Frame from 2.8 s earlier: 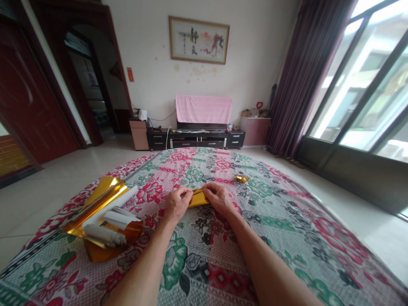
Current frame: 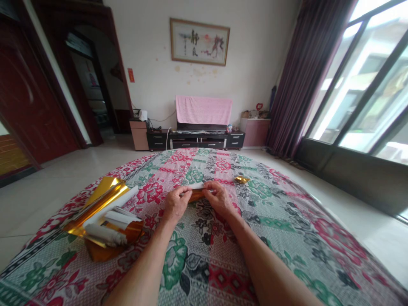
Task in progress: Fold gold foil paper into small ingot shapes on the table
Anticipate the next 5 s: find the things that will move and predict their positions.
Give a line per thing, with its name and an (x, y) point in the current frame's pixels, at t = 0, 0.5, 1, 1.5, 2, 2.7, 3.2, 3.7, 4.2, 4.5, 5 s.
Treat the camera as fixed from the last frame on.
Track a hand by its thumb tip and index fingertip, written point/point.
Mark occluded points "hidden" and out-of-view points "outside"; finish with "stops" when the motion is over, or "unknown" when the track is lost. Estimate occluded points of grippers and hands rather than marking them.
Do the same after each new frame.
small gold foil sheet with white back: (196, 192) (197, 196) (198, 197) (197, 197) (200, 200) (209, 208) (208, 207) (208, 212) stops
left hand: (190, 191)/(192, 190) (192, 191)/(190, 182) (192, 192)/(192, 188) (191, 192)/(192, 187) (194, 194)/(195, 186) (201, 201)/(204, 192) (201, 200)/(204, 198) (201, 204)/(206, 203) (200, 206)/(205, 207) (200, 206)/(205, 207) (198, 207)/(208, 208)
right hand: (205, 190)/(203, 190) (204, 190)/(204, 191) (204, 190)/(204, 190) (204, 191)/(203, 191) (207, 194)/(206, 191) (216, 201)/(214, 193) (216, 201)/(214, 201) (216, 203)/(212, 203) (216, 204)/(213, 206) stops

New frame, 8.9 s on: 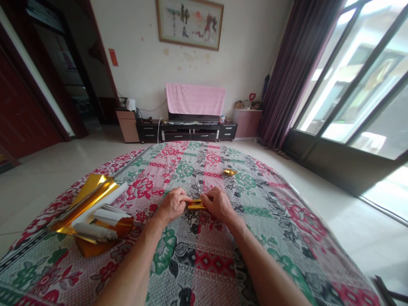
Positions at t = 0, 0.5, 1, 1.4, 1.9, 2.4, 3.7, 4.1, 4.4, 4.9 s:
left hand: (183, 200)/(194, 200) (186, 199)/(191, 202) (192, 198)/(190, 202) (193, 198)/(190, 201) (193, 197)/(190, 201) (192, 197)/(190, 201) (190, 197)/(189, 201) (188, 197)/(188, 199) stops
right hand: (204, 196)/(205, 204) (199, 199)/(204, 201) (200, 198)/(204, 201) (206, 198)/(204, 200) (208, 201)/(205, 200) (208, 198)/(204, 201) (204, 196)/(204, 199) stops

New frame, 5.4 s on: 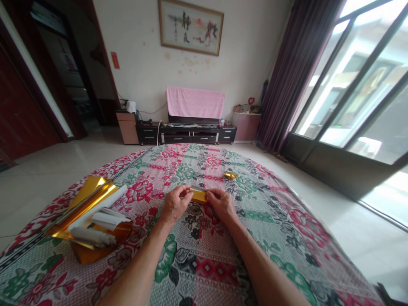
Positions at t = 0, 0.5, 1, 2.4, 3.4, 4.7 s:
left hand: (191, 192)/(191, 188) (187, 194)/(189, 191) (189, 197)/(192, 195) (190, 207)/(193, 208) (191, 200)/(191, 205) (191, 202)/(190, 207)
right hand: (207, 192)/(205, 193) (211, 189)/(209, 194) (210, 193)/(208, 186) (208, 209)/(203, 209) (207, 199)/(206, 205) (207, 202)/(209, 206)

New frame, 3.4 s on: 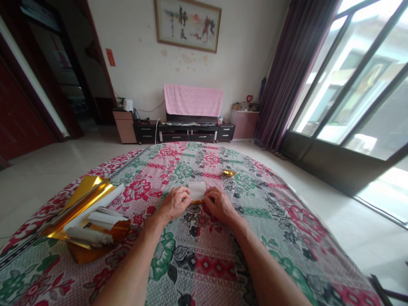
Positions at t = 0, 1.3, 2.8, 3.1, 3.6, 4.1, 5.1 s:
right hand: (205, 197)/(205, 203) (206, 199)/(207, 203) (211, 205)/(199, 205) (214, 202)/(206, 205) (206, 200)/(207, 199) (205, 200)/(206, 199) (202, 205)/(199, 202)

